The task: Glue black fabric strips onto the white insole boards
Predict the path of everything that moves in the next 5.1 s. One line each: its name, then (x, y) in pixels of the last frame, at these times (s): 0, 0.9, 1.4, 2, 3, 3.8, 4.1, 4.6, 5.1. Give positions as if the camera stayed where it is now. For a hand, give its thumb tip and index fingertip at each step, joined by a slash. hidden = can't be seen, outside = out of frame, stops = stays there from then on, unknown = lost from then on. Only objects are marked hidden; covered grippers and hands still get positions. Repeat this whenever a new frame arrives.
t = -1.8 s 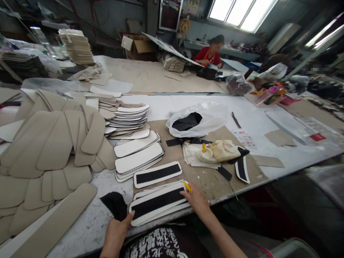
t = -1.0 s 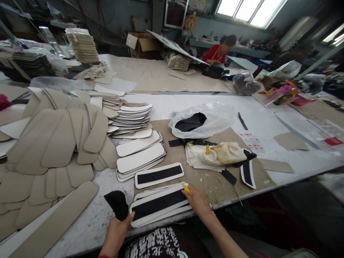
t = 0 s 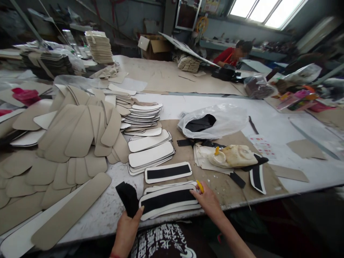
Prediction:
yellow-handled glue brush: (201, 188) (212, 193) (212, 195) (213, 197) (204, 197) outside outside (133, 244) (133, 231)
bunch of black fabric strips: (128, 200) (127, 192) (125, 199) (131, 195) (120, 204) (130, 186) (137, 180) (143, 181) (131, 179)
white insole board with black strip: (168, 199) (172, 202) (176, 204) (175, 198) (175, 199) (170, 203) stops
left hand: (143, 205)/(140, 207) (141, 201)/(141, 203) (143, 202)/(146, 198) (146, 196)/(146, 191) (127, 182)/(129, 190) (141, 176)/(142, 186) (134, 184)/(141, 179) (139, 183)/(144, 180) (141, 173)/(142, 182)
right hand: (193, 190)/(198, 190) (200, 190)/(200, 194) unknown

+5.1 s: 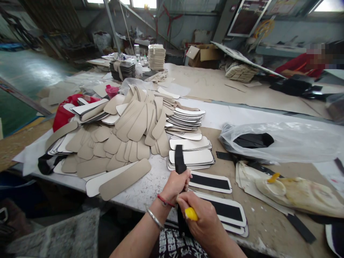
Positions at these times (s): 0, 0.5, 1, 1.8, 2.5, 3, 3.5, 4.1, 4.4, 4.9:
yellow-handled glue brush: (191, 214) (185, 223) (181, 221) (178, 230) (178, 227) (176, 244) (173, 249) (255, 228) (266, 226) (260, 220)
bunch of black fabric strips: (181, 171) (177, 178) (174, 173) (184, 178) (171, 175) (178, 166) (179, 171) (166, 179) (171, 184) (175, 186)
white insole board with black strip: (216, 208) (216, 208) (216, 208) (216, 208) (216, 208) (216, 208) (216, 208) (216, 208) (216, 208) (210, 204)
left hand: (191, 168)/(190, 177) (183, 163)/(184, 172) (183, 163)/(183, 171) (183, 180)/(189, 179) (175, 160)/(177, 169) (180, 169)/(184, 167) (173, 171)/(178, 168) (175, 186)/(173, 189) (184, 194)/(179, 196) (184, 196)/(179, 196)
right hand: (181, 202)/(177, 207) (177, 212)/(174, 213) (173, 213)/(172, 213) (168, 226)/(169, 227) (170, 219)/(165, 211) (165, 238)/(165, 243) (157, 238)/(154, 227) (242, 218)/(237, 222) (285, 221)/(259, 217) (252, 212)/(251, 217)

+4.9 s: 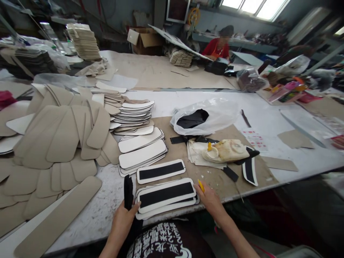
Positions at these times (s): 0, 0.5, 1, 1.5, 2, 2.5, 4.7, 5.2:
yellow-handled glue brush: (203, 188) (205, 196) (200, 194) (195, 194) (189, 192) (191, 192) (216, 175) (219, 167)
bunch of black fabric strips: (128, 195) (125, 196) (126, 197) (109, 199) (108, 199) (109, 198) hidden (131, 168)
white insole board with black strip: (167, 194) (165, 195) (163, 193) (155, 196) (152, 198) (153, 198) hidden (164, 197)
left hand: (139, 201)/(135, 203) (137, 201)/(134, 200) (134, 201)/(130, 199) (126, 200)/(125, 198) stops
right hand: (197, 185)/(198, 188) (196, 187)/(196, 193) (190, 190)/(190, 189) (184, 187)/(184, 190) (180, 188)/(183, 193) (182, 186)/(181, 185) (209, 168)/(208, 174) (220, 157)/(215, 163)

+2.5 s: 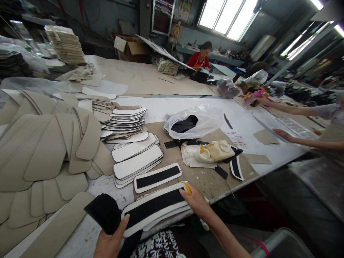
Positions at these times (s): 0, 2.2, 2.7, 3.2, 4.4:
yellow-handled glue brush: (191, 194) (211, 175) (214, 167) (186, 164) (197, 195)
bunch of black fabric strips: (106, 214) hidden (128, 178) (126, 180) (124, 215)
white insole board with black strip: (155, 206) hidden (165, 203) (165, 203) (167, 208)
white insole board with black strip: (157, 177) (157, 177) (159, 177) (158, 178) (167, 214)
stack of white insole boards: (161, 216) (161, 216) (161, 216) (161, 216) (166, 202)
right hand: (182, 189)/(181, 189) (205, 169)/(204, 175) (213, 158)/(209, 164) (181, 165)/(184, 168) (191, 203)/(189, 192)

